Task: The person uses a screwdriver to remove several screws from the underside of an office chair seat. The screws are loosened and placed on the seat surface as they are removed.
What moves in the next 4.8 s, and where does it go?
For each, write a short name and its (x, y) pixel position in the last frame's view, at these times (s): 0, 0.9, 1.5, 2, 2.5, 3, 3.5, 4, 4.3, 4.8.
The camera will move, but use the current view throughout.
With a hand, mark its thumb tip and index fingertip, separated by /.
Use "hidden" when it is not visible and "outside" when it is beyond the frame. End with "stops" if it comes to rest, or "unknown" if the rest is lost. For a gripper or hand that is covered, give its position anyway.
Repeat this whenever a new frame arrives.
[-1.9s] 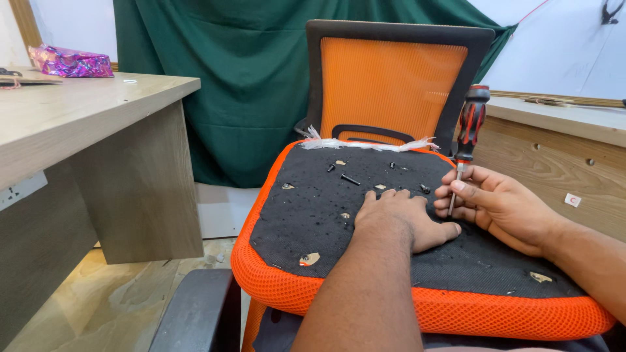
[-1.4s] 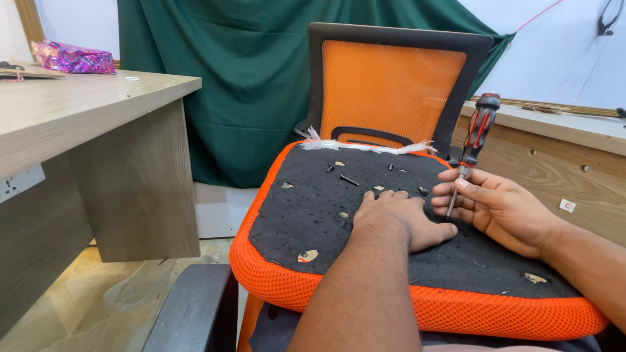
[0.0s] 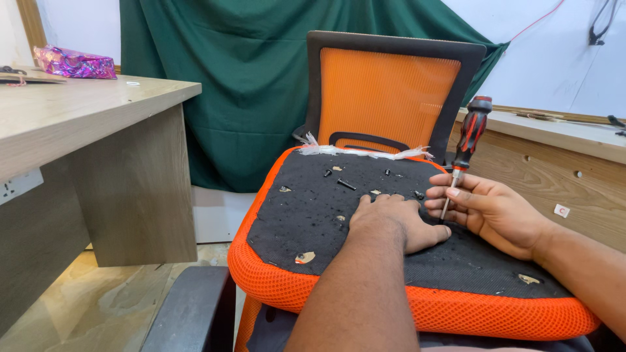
red and black screwdriver: (464, 154) (459, 151) (457, 155) (454, 156) (453, 156) (445, 155) (456, 157) (458, 157) (463, 157) (457, 162)
long black screw: (346, 184) (346, 184) (346, 184) (346, 184) (346, 184) (346, 184) hidden hidden hidden (323, 199)
left hand: (448, 238)/(415, 216) (444, 231)/(414, 220) (436, 230)/(415, 217) (434, 227)/(415, 214) (437, 227)/(415, 215) (431, 225)/(414, 213) (369, 203)/(356, 198) (369, 202)/(357, 193) (355, 198)/(341, 190) (316, 205)/(316, 195)
right hand: (455, 190)/(438, 185) (454, 184)/(437, 181) (450, 184)/(441, 187) (443, 191)/(435, 192) (441, 194)/(440, 193) (439, 195)/(435, 193) (442, 194)/(443, 194) (446, 192)/(446, 193) stops

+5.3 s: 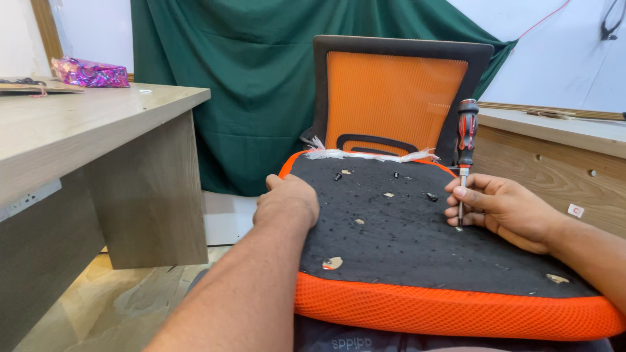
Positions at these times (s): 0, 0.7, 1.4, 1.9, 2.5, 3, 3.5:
red and black screwdriver: (465, 158) (467, 152) (456, 115) (428, 150) (455, 137) (457, 140) (454, 133)
orange chair seat with black underside: (406, 235) (427, 231) (445, 227) (436, 229) (437, 235) stops
left hand: (302, 209)/(284, 186) (338, 217)/(301, 191) (374, 207)/(371, 197) (408, 210)/(392, 219) (414, 220)/(409, 212) (417, 224)/(410, 217) (415, 222)/(406, 218)
right hand: (462, 187)/(450, 191) (477, 180)/(465, 185) (459, 143)/(444, 149) (439, 176)/(425, 181) (452, 159)/(443, 154) (441, 162)/(434, 165) (434, 161)/(429, 161)

